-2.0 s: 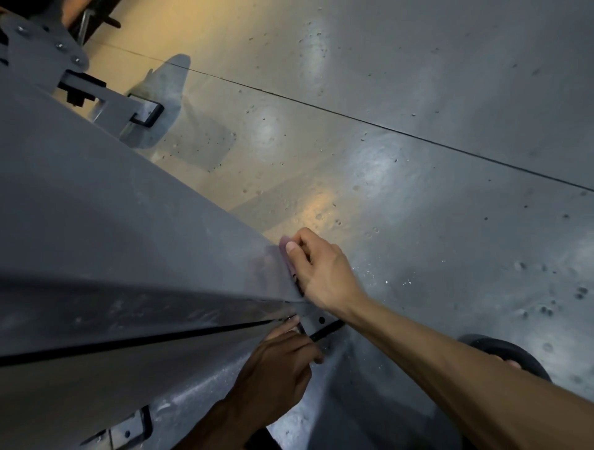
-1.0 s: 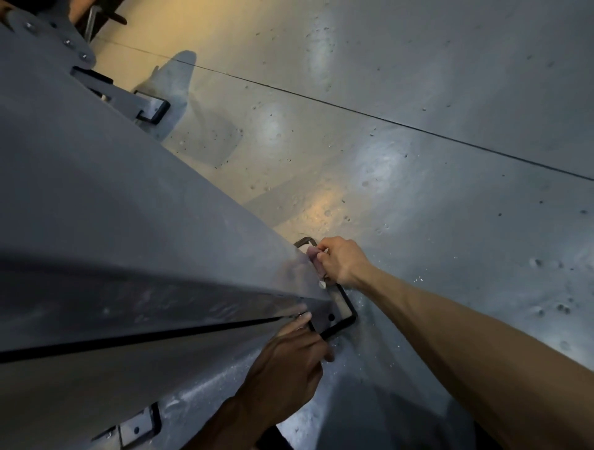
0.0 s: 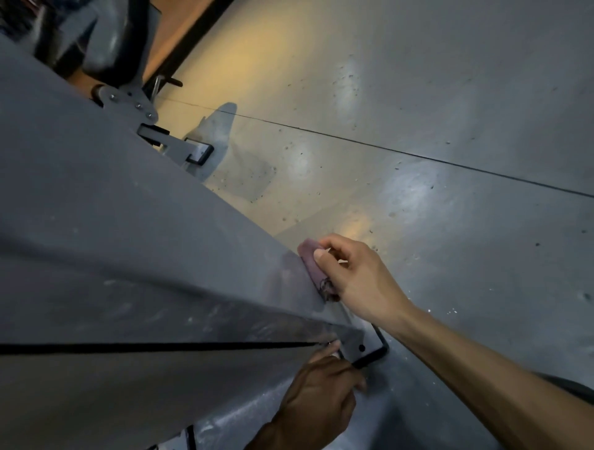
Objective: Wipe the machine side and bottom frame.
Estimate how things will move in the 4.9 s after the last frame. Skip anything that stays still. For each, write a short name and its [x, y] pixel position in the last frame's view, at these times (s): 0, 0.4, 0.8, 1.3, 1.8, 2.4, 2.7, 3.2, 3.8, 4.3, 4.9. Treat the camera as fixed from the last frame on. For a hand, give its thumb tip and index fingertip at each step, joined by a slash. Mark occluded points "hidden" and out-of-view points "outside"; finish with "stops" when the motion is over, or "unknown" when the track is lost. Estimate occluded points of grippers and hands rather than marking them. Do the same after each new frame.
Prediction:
purple cleaning cloth: [316, 268] [319, 275] [321, 275] [378, 341] [337, 345] [326, 354] [304, 348] [315, 353] [268, 349] [274, 354] [308, 352]
left hand: [351, 389]/[364, 390] [351, 388]/[366, 390] [352, 380]/[371, 371] [345, 410]/[358, 402] [334, 404]/[344, 398] [325, 396]/[336, 390] [324, 392]/[335, 384] [331, 396]/[340, 386] [332, 399]/[336, 399] [323, 397]/[329, 380] [311, 396]/[327, 364]
right hand: [317, 250]/[312, 263] [321, 254]/[316, 268] [322, 254]/[323, 272] [382, 319]/[382, 333] [348, 328]/[353, 336] [329, 336]/[343, 338] [312, 333]/[328, 332] [319, 333]/[335, 337] [288, 336]/[314, 337] [283, 337]/[309, 328] [318, 329]/[338, 333]

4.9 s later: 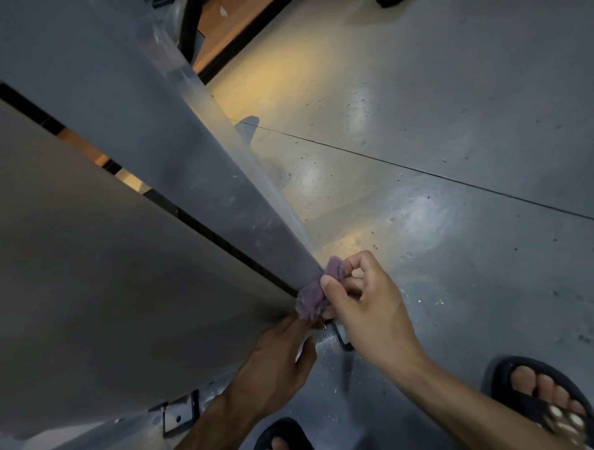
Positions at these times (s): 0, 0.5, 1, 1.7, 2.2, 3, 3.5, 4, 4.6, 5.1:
purple cleaning cloth: [316, 291] [335, 282] [326, 288] [334, 286] [308, 291] [284, 262] [274, 256] [257, 249] [196, 206] [171, 166]
left hand: [314, 339]/[328, 316] [232, 344]/[272, 306] [165, 394]/[214, 315] [130, 356]/[83, 204] [182, 295]/[205, 220] [123, 309]/[154, 236] [126, 309]/[151, 237] [96, 292]/[114, 222] [86, 280]/[86, 205] [37, 263]/[52, 167]
right hand: [326, 274]/[340, 279] [336, 271]/[347, 278] [332, 276]/[338, 297] [341, 273]/[335, 286] [326, 289]/[332, 289] [295, 244]/[306, 255] [287, 237]/[301, 251] [274, 229]/[286, 245] [217, 173]/[240, 191] [195, 135]/[223, 151]

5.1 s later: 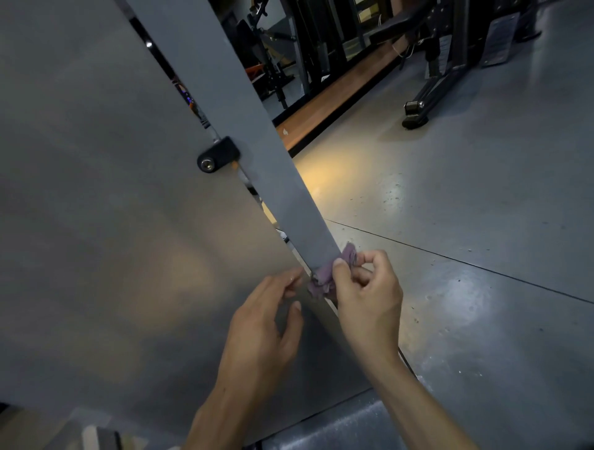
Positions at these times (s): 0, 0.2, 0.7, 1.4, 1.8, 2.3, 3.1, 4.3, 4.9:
purple cleaning cloth: [329, 271] [346, 296] [321, 259] [297, 218] [274, 189] [239, 163] [402, 306] [397, 349] [382, 329]
left hand: [294, 306]/[302, 273] [293, 301]/[301, 269] [292, 294]/[299, 262] [255, 241]/[252, 218] [249, 232]/[244, 211] [260, 240]/[259, 214] [317, 309]/[337, 304] [356, 358]/[370, 335] [353, 355]/[375, 330]
right hand: [340, 260]/[350, 266] [355, 281]/[362, 288] [333, 246]/[340, 252] [296, 194]/[315, 202] [276, 169]/[295, 170] [243, 148]/[263, 141] [394, 291]/[401, 295] [392, 341]/[396, 341] [376, 312]/[379, 317]

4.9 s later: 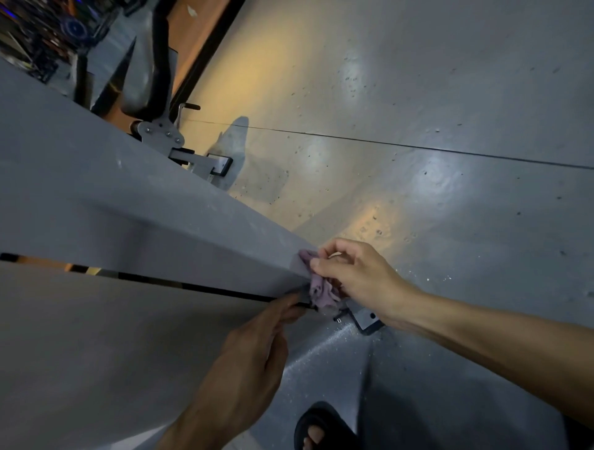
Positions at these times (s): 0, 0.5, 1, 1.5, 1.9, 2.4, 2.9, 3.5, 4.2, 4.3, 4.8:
purple cleaning cloth: [320, 283] [305, 277] [291, 271] [282, 269] [266, 265] [286, 269] [332, 280] [300, 250] [292, 241] [315, 249] [323, 250]
left hand: [281, 333]/[305, 294] [277, 332]/[304, 298] [272, 333]/[297, 294] [261, 329]/[286, 303] [254, 329]/[279, 312] [260, 324]/[286, 307] [260, 317]/[290, 301] [256, 323]/[280, 299] [259, 323]/[282, 293] stops
right hand: [309, 261]/[316, 265] [297, 250]/[303, 259] [286, 241]/[291, 252] [278, 238]/[282, 251] [260, 230]/[266, 244] [280, 239]/[286, 252] [326, 262]/[329, 272] [292, 228]/[295, 239] [287, 219]/[294, 234] [311, 228]/[314, 241] [320, 236]/[321, 246]

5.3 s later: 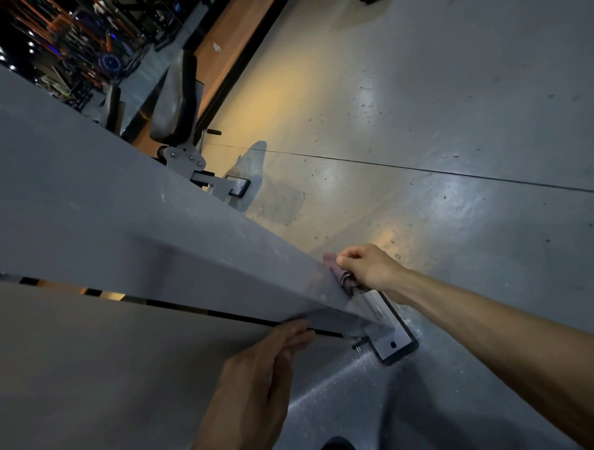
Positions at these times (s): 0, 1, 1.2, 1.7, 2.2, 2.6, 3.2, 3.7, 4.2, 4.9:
purple cleaning cloth: [341, 275] [310, 257] [275, 238] [276, 238] [259, 229] [267, 238] [248, 233] [251, 232] [239, 260] [265, 266]
left hand: [284, 351]/[309, 321] [285, 350]/[314, 322] [285, 350]/[313, 321] [283, 348]/[309, 319] [276, 340]/[293, 313] [271, 334]/[296, 314] [272, 336]/[299, 317] [276, 334]/[299, 318] [273, 338]/[297, 316] [270, 340]/[293, 330]
right hand: [337, 259]/[339, 274] [295, 229]/[308, 247] [268, 204]/[277, 223] [267, 203]/[275, 224] [252, 192]/[261, 214] [256, 201]/[270, 224] [243, 190]/[252, 214] [246, 191]/[254, 214] [237, 203]/[242, 232] [256, 218]/[269, 246]

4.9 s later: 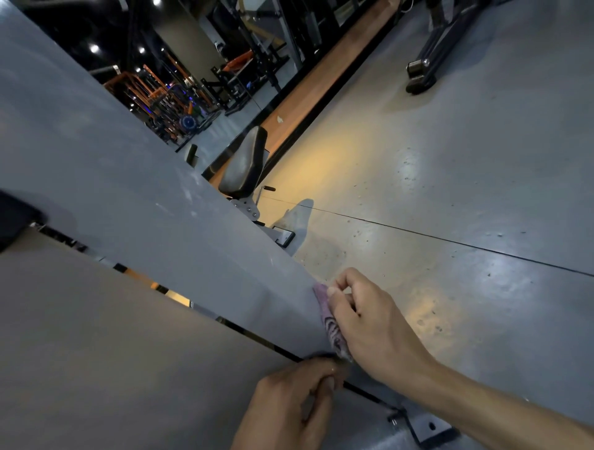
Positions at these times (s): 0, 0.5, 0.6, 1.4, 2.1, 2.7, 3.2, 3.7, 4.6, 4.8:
purple cleaning cloth: [330, 321] [314, 313] [298, 309] [341, 292] [303, 293] [283, 278] [259, 289] [336, 319] [253, 227] [307, 270]
left hand: [328, 385]/[348, 380] [322, 382]/[344, 368] [322, 383]/[343, 368] [238, 362]/[243, 307] [243, 343]/[203, 284] [242, 346]/[206, 283] [241, 353]/[205, 285] [244, 347]/[209, 283] stops
right hand: [327, 282]/[334, 305] [309, 270]/[321, 296] [298, 262]/[309, 288] [322, 262]/[342, 275] [300, 252]/[306, 273] [288, 240]/[292, 265] [259, 232]/[275, 261] [332, 286]/[344, 307] [255, 193]/[257, 212] [300, 244]/[307, 265]

